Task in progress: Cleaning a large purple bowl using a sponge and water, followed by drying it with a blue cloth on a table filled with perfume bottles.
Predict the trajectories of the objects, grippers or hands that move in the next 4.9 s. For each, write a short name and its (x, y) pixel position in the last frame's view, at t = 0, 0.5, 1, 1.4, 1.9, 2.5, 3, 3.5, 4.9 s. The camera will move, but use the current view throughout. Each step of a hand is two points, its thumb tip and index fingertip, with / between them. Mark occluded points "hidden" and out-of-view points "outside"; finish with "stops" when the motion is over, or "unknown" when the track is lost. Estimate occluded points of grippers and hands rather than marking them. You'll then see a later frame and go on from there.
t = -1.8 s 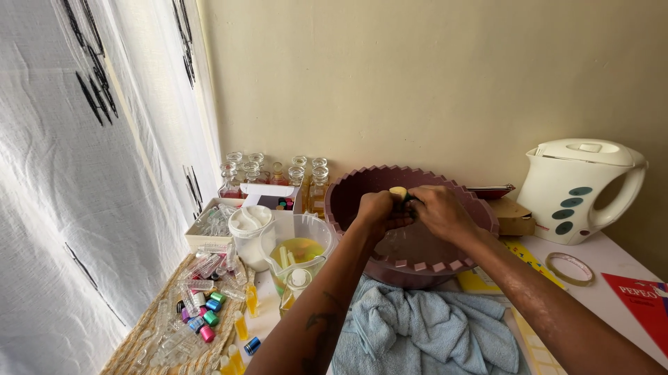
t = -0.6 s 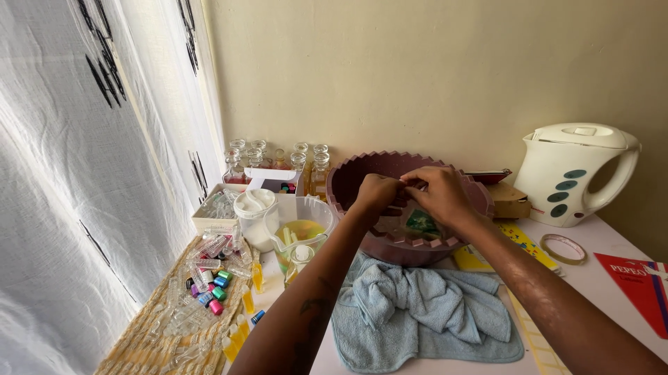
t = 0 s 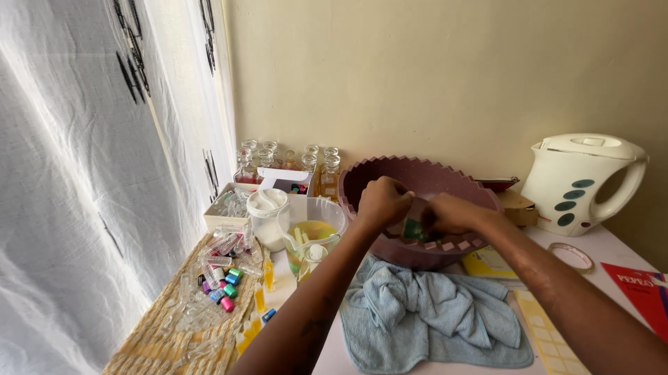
small clear glass vial: hidden hidden hidden (448, 153) (458, 187) (405, 274) (409, 265) (390, 269) hidden
left hand: (410, 194)/(408, 197) (404, 205)/(398, 217) (409, 208)/(405, 206) (394, 181)/(396, 183) (417, 194)/(413, 187) (376, 279)/(370, 282) (373, 289)/(391, 261) (387, 295)/(395, 270) (396, 283)/(390, 294)
right hand: (425, 240)/(429, 231) (426, 246)/(422, 238) (433, 217)/(428, 215) (447, 155)/(443, 124) (460, 191)/(458, 185) (403, 282)/(403, 266) (413, 271)/(408, 260) (393, 280)/(391, 276) (392, 294)/(388, 275)

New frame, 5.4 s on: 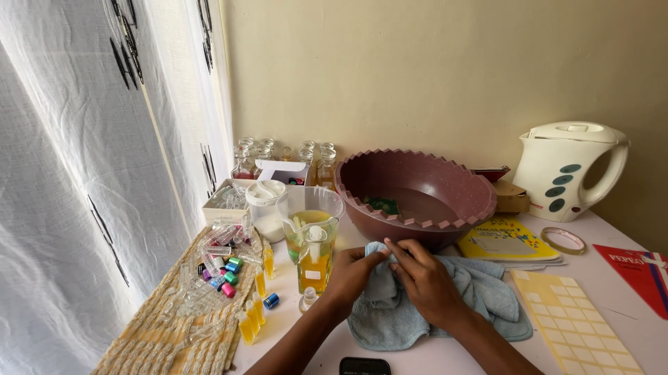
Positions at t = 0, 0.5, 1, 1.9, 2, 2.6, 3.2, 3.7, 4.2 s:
left hand: (387, 253)/(390, 261) (372, 259)/(368, 261) (382, 274)/(381, 273) (380, 275)/(368, 274) (383, 273)/(388, 271) (379, 279)/(379, 275) (382, 278)/(377, 277) (385, 272)/(391, 263) (384, 277)/(388, 272)
right hand: (394, 266)/(384, 237) (398, 260)/(393, 252) (398, 259)/(395, 251) (397, 265)/(399, 270) (400, 268)/(401, 270) (400, 270)/(395, 266) (404, 261)/(396, 261) (407, 265)/(394, 260) (404, 266)/(391, 253)

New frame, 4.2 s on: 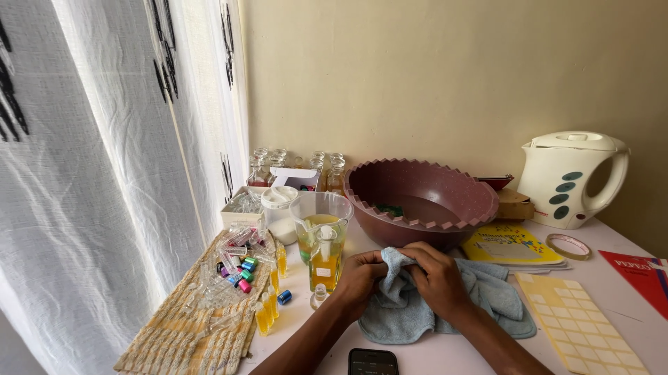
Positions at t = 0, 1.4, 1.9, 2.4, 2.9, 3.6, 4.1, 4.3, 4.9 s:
left hand: (391, 273)/(395, 268) (392, 277)/(403, 275) (387, 276)/(375, 278) (384, 270)/(377, 276) (383, 266)/(391, 267) (382, 263)/(385, 265) (387, 270)/(393, 263) (388, 274)/(391, 270) (394, 268)/(393, 271)
right hand: (410, 262)/(398, 250) (409, 271)/(406, 271) (411, 267)/(397, 259) (407, 262)/(397, 259) (404, 266)/(398, 261) (411, 274)/(409, 272) (413, 270)/(401, 266) stops

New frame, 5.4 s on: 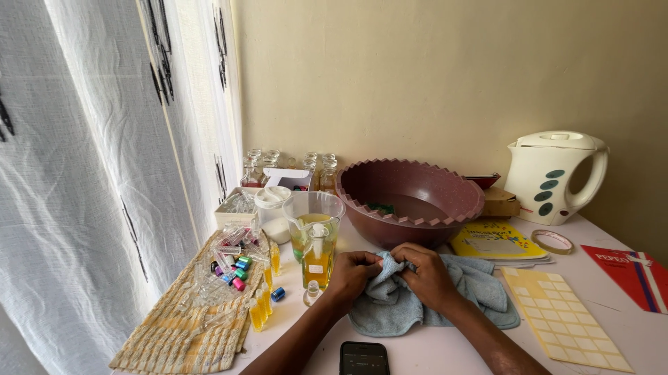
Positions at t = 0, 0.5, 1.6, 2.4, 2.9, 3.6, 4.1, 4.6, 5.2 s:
left hand: (385, 263)/(384, 266) (383, 268)/(381, 266) (388, 257)/(394, 256) (385, 257)/(386, 264) (388, 261)/(390, 265) (387, 263)/(391, 266) (383, 263)/(388, 269) (387, 260)/(392, 269) (385, 262)/(367, 249)

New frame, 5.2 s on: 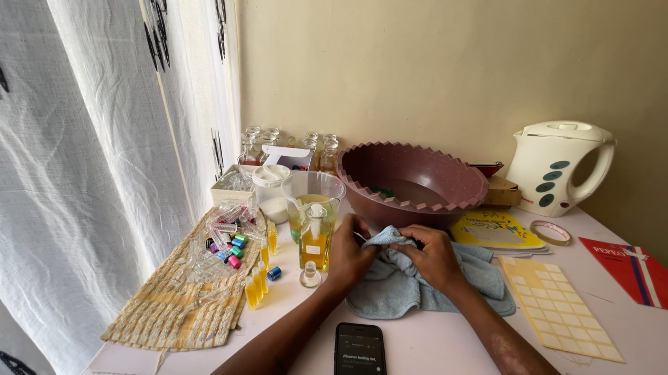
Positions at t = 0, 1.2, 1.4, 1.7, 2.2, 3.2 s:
small clear glass vial: (361, 239) hidden hidden (384, 242) (381, 246) (375, 250)
left hand: (383, 245)/(365, 231) (388, 250)/(383, 249) (390, 253)/(382, 253) (385, 247)/(385, 243) stops
right hand: (396, 241)/(391, 235) (393, 247)/(390, 248) (390, 249)/(388, 251) (392, 243)/(386, 237) stops

